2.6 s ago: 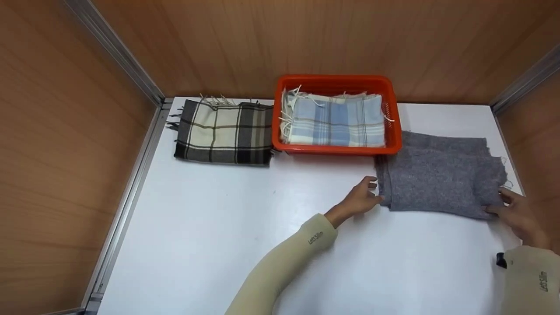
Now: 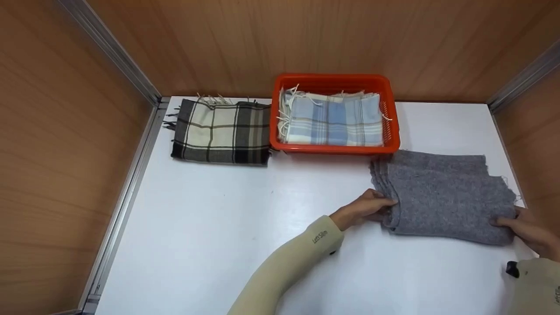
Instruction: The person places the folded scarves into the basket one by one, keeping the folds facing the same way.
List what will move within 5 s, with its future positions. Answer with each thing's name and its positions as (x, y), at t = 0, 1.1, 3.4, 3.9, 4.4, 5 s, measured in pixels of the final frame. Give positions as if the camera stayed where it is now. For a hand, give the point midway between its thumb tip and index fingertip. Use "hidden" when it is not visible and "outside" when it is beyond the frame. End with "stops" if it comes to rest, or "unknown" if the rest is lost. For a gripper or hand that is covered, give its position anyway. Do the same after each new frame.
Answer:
folded gray wool scarf: (445, 198) (443, 201) (464, 194) (453, 176) (436, 159) (400, 141)
left hand: (388, 202) (388, 201) (391, 197) (379, 180) (361, 163) (328, 144)

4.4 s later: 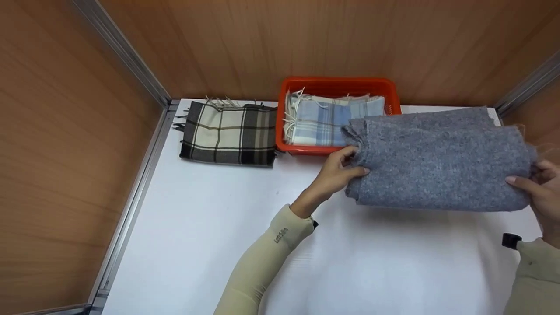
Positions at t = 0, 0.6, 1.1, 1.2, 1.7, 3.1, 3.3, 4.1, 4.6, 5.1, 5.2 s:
folded gray wool scarf: (441, 161) (404, 144) (382, 133) (382, 133) (367, 122) (346, 114) stops
left hand: (365, 164) (333, 145) (315, 138) (313, 137) (304, 127) (288, 112) (288, 112) (298, 131) (294, 131) (264, 135) (256, 136)
right hand: (503, 166) (462, 149) (438, 137) (436, 136) (421, 127) (393, 119) (396, 115) (378, 127) (382, 130) (370, 141) (366, 144)

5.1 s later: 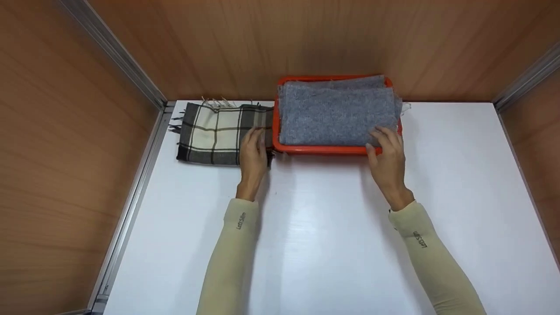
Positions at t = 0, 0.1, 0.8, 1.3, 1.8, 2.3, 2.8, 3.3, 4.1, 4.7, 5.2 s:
brown and cream plaid scarf: (226, 135) (226, 135) (226, 135) (226, 135) (226, 135) (226, 135) (226, 135) (227, 135) (225, 141) (225, 146) (225, 148)
left hand: (259, 135) (251, 137) (205, 149) (190, 152) (183, 152) (181, 155) (183, 155) (184, 158) (183, 168) (182, 172) (181, 173)
right hand: (364, 138) (359, 142) (324, 166) (300, 179) (288, 182) (285, 179) (282, 175) (279, 172) (273, 172) (263, 173) (261, 175)

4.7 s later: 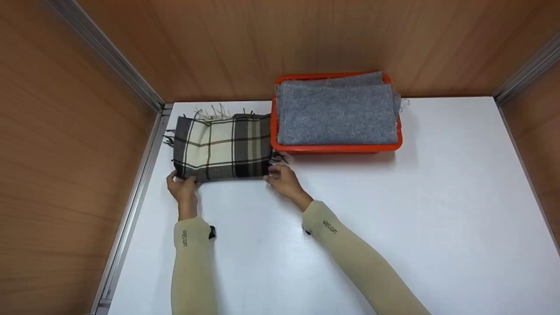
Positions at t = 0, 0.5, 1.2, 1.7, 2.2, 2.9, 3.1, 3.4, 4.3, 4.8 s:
brown and cream plaid scarf: (222, 148) (222, 150) (224, 156) (226, 167) (227, 167) (231, 179) (233, 182) (236, 186) (256, 191) (270, 191)
left hand: (181, 175) (180, 176) (173, 174) (170, 178) (176, 174) (179, 183) (181, 183) (186, 180) (212, 185) (225, 185)
right hand: (262, 174) (260, 176) (261, 185) (265, 197) (267, 183) (272, 192) (274, 195) (279, 198) (300, 192) (315, 192)

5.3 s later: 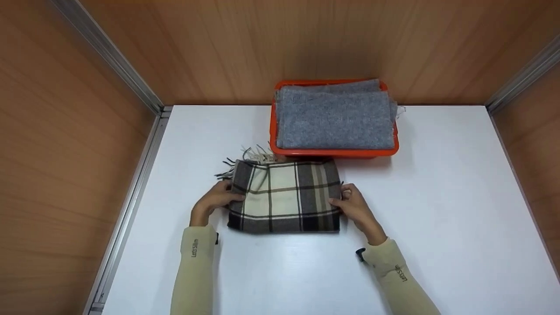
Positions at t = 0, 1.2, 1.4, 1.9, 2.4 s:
brown and cream plaid scarf: (285, 197) (316, 197) (319, 199) (332, 200) hidden
left hand: (239, 190) (266, 189) (270, 190) (279, 189) unknown
right hand: (329, 195) (358, 195) (363, 196) (381, 196) unknown

